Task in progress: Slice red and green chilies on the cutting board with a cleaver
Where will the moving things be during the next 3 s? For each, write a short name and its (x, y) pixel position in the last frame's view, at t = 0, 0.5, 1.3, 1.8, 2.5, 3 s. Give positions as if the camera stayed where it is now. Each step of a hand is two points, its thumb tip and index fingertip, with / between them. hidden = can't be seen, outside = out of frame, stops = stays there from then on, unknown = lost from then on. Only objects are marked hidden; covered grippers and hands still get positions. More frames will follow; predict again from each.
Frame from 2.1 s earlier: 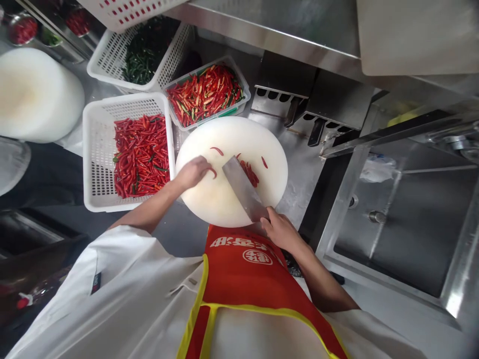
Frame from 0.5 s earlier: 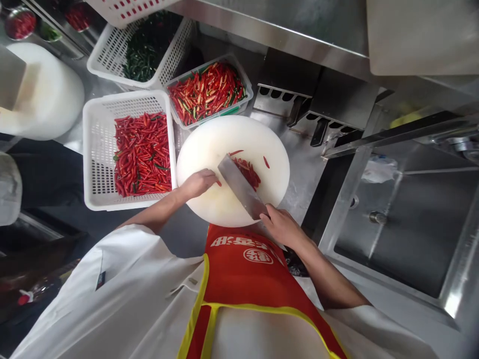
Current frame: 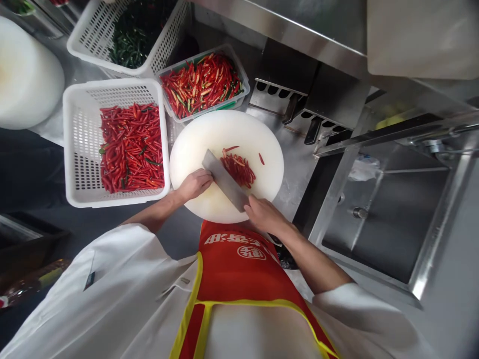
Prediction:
steel cleaver with black handle: (228, 183) (270, 173) (252, 185) (240, 137) (252, 84) (268, 89)
bunch of sliced red chilies: (239, 169) (239, 169) (257, 175) (235, 87) hidden hidden
left hand: (214, 182)/(217, 183) (209, 177)/(211, 177) (250, 171)/(242, 160) (236, 105)/(234, 100) (231, 61)/(228, 65) (230, 64)/(226, 58)
right hand: (247, 205)/(249, 207) (271, 195)/(274, 198) (252, 209)/(255, 211) (235, 153)/(239, 153) (251, 91)/(252, 87) (269, 101)/(271, 99)

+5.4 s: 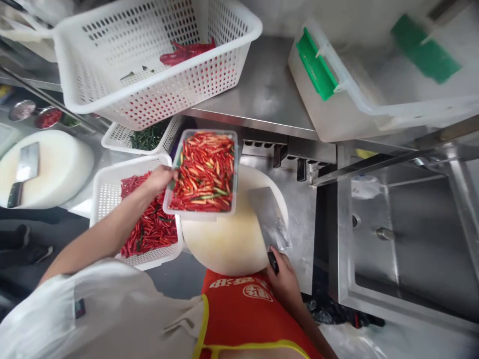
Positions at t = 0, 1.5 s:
right hand: (270, 262)/(270, 247) (254, 246)/(259, 241)

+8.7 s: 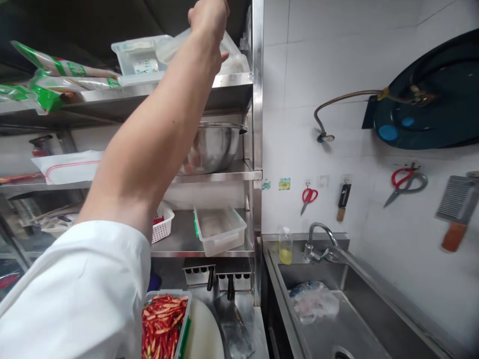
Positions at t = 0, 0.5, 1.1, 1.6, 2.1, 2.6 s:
clear plastic container of sliced chilies with green clips: (163, 325) (163, 325) (163, 325) (163, 325) outside outside
translucent plastic lid: (225, 50) (232, 64) (199, 321) (155, 349) outside (154, 357)
left hand: (218, 12)/(216, 12) (220, 72)/(221, 49) (159, 343)/(166, 308) (124, 351)/(121, 353) outside (118, 358)/(123, 351)

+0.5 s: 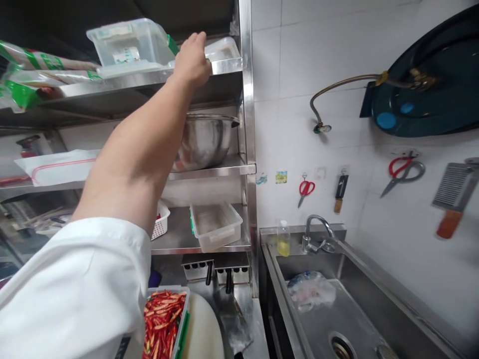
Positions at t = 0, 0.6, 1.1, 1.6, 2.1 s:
clear plastic container of sliced chilies with green clips: (163, 323) (163, 323) (163, 323) outside outside
translucent plastic lid: (216, 52) (192, 319) (153, 347) outside (153, 354)
left hand: (203, 61)/(202, 35) (151, 344)/(159, 308) (121, 351)/(118, 353) outside (116, 358)/(121, 350)

